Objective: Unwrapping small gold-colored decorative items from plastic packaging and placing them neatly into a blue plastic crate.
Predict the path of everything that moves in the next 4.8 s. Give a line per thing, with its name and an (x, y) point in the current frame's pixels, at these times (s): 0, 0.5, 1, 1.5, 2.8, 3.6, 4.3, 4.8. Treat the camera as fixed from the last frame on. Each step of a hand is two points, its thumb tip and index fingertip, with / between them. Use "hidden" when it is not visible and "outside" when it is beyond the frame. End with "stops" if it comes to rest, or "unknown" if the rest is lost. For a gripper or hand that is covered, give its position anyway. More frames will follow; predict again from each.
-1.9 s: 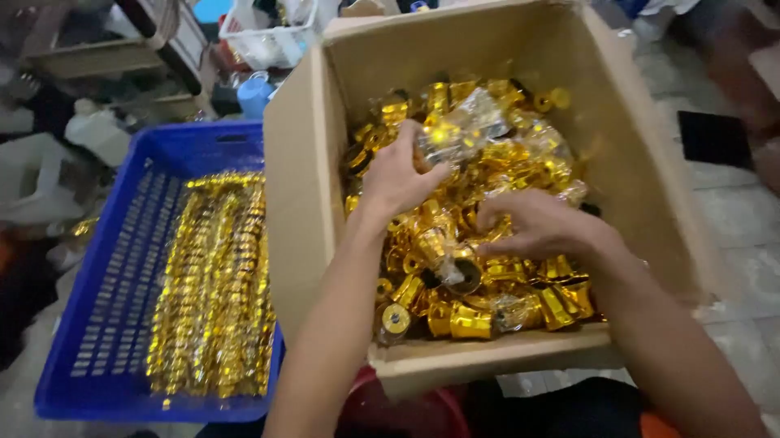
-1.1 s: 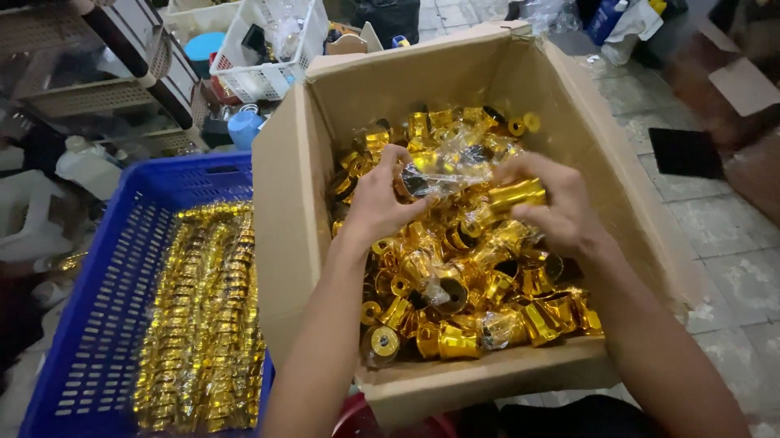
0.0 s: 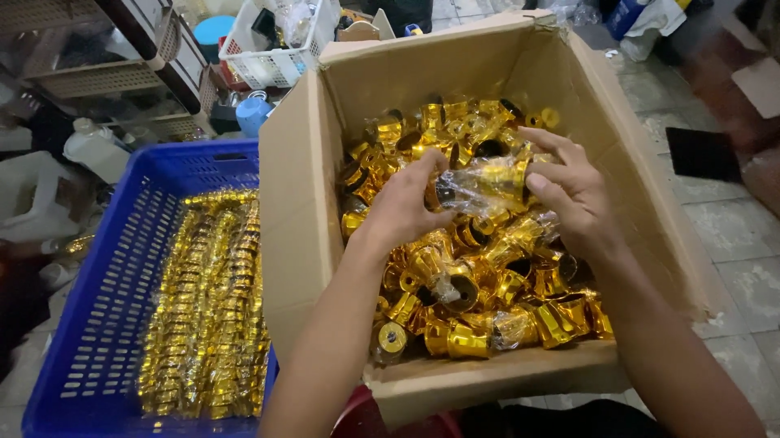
stack of gold cups in clear plastic: (463, 189) (461, 186) (461, 190) (468, 190) (428, 151) (465, 184) (457, 186) (463, 195)
gold bell-shaped cup: (506, 179) (495, 175) (489, 184) hidden hidden hidden hidden hidden
gold bell-shaped cup: (457, 292) (457, 292) (457, 292) (457, 292) (463, 279) (503, 155) (495, 163) (492, 183)
left hand: (451, 220)/(445, 176) (456, 218)/(444, 175) (461, 224)/(455, 184) (473, 219)/(463, 181) (455, 159)/(432, 136) (458, 225)/(454, 176) (464, 217)/(455, 182) (459, 224)/(462, 182)
right hand: (530, 173)/(525, 197) (487, 210)/(500, 190) (479, 228)/(474, 181) (480, 218)/(480, 215) (466, 301)/(447, 276) (535, 162)/(527, 158) (505, 179)/(511, 177) (494, 214)/(484, 187)

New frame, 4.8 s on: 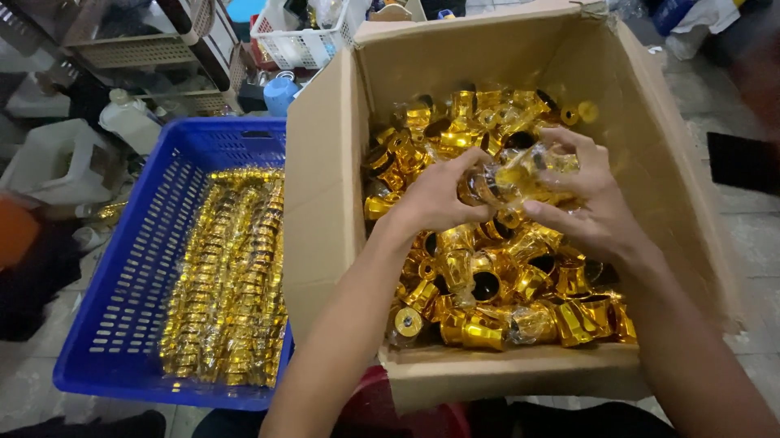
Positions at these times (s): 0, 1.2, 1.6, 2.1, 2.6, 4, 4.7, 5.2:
stack of gold cups in clear plastic: (494, 185) (500, 181) (481, 134) (461, 128) (490, 157) (495, 175) (506, 177) (505, 197)
gold bell-shaped cup: (485, 285) (485, 285) (485, 285) (486, 275) (598, 111) (532, 167) (537, 172) (521, 182)
left hand: (487, 215)/(494, 172) (510, 227)/(506, 166) (496, 173)/(480, 130) (480, 148)/(448, 109) (487, 191)/(479, 140) (492, 204)/(489, 158) (500, 209)/(496, 162) (499, 233)/(502, 191)
right hand: (526, 207)/(516, 179) (533, 183)/(526, 170) (579, 160)/(577, 154) (505, 283)/(509, 294) (630, 131)/(638, 115) (533, 201)/(537, 154) (545, 173)/(548, 171) (544, 181)/(548, 193)

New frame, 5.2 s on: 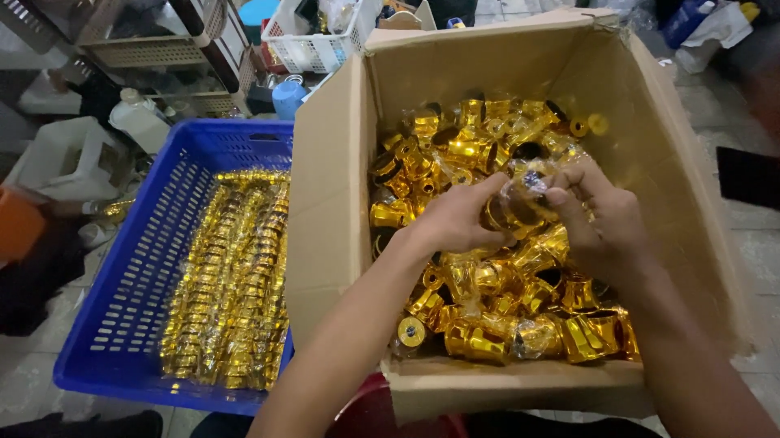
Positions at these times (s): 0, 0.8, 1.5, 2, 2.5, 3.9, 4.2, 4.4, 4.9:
stack of gold cups in clear plastic: (514, 207) (524, 220) (528, 198) (533, 194) (537, 187) hidden hidden (326, 168) (244, 219)
left hand: (507, 243)/(511, 201) (512, 274)/(516, 209) (500, 256)/(525, 160) (520, 243)/(527, 158) (533, 231)/(526, 153) (524, 225)/(503, 168) (375, 264)/(371, 212) (184, 219)/(162, 203) (235, 269)/(237, 263)
right hand: (555, 192)/(558, 204) (547, 197)/(554, 197) (603, 177)/(615, 166) (559, 191)/(563, 190) (557, 191)/(559, 191) unknown

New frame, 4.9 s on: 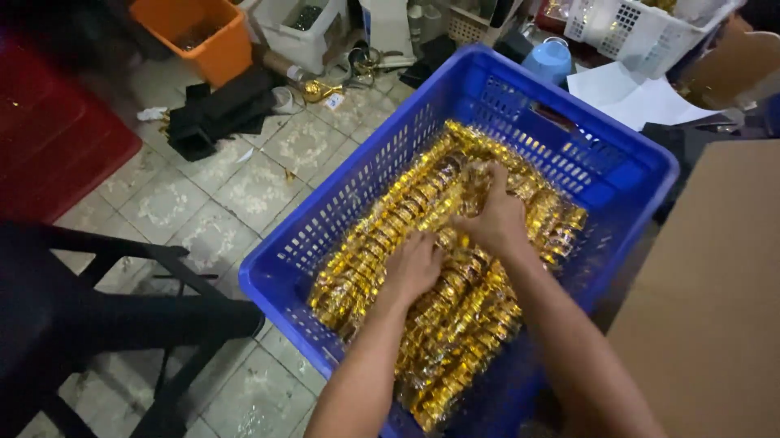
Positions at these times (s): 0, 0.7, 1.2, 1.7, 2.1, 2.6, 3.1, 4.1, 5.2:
stack of gold cups in clear plastic: (475, 201) (459, 230) (457, 234) (458, 228) (458, 228) hidden hidden hidden hidden
left hand: (441, 253)/(438, 242) (445, 269)/(430, 251) (441, 262)/(429, 242) (440, 257)/(431, 242) (446, 258)/(434, 224) (737, 403)/(756, 395) outside outside outside
right hand: (444, 218)/(479, 173) (468, 196)/(472, 211) (467, 201)/(485, 219) (467, 174)/(500, 174) outside/(775, 293) outside outside outside outside

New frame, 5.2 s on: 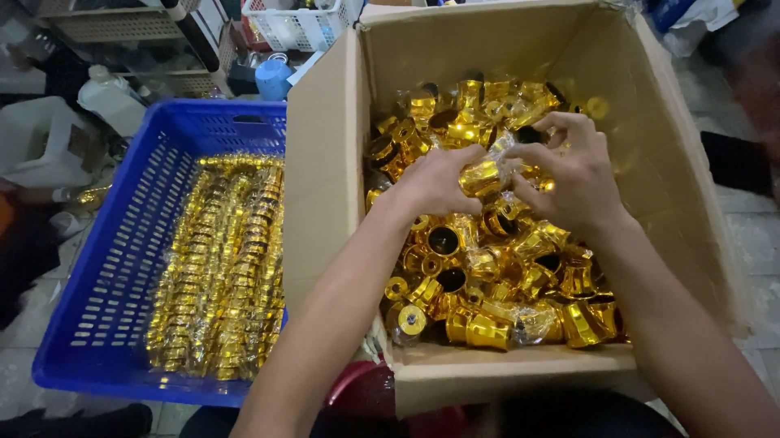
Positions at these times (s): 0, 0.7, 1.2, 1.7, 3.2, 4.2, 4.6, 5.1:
left hand: (477, 211)/(486, 154) (476, 212)/(483, 157) (471, 210)/(476, 156) (468, 207)/(476, 156) (459, 199)/(450, 168) stops
right hand: (521, 170)/(514, 150) (516, 164)/(525, 159) (520, 164)/(527, 158) (514, 169)/(525, 163) (539, 168)/(542, 169) (534, 177)/(544, 181) (546, 172)/(553, 176) (540, 167)/(539, 151)

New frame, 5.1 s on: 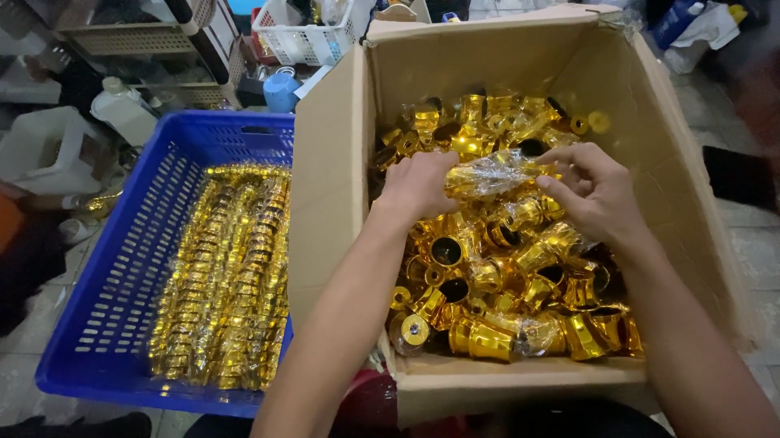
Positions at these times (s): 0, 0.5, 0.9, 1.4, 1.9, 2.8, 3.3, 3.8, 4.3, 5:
gold cup in clear plastic sleeve: (490, 176) (489, 175) (489, 179) (489, 180) (490, 178) (517, 223) (493, 188) (494, 158) (492, 162) (503, 164)
left hand: (458, 208)/(452, 178) (454, 207)/(452, 169) (455, 210)/(449, 181) (447, 208)/(460, 168) (447, 206)/(460, 166) (485, 249)/(503, 210) (465, 224)/(466, 186) (462, 193)/(458, 150) (454, 186)/(455, 153) (470, 191)/(456, 150)
right hand: (542, 178)/(541, 162) (544, 180)/(546, 179) (533, 184)/(535, 178) (532, 193)/(532, 180) (538, 190)/(537, 183) (540, 162)/(545, 160) (749, 101)/(743, 103) (511, 169)/(521, 157) (538, 157)/(545, 161) (564, 162)/(560, 169)

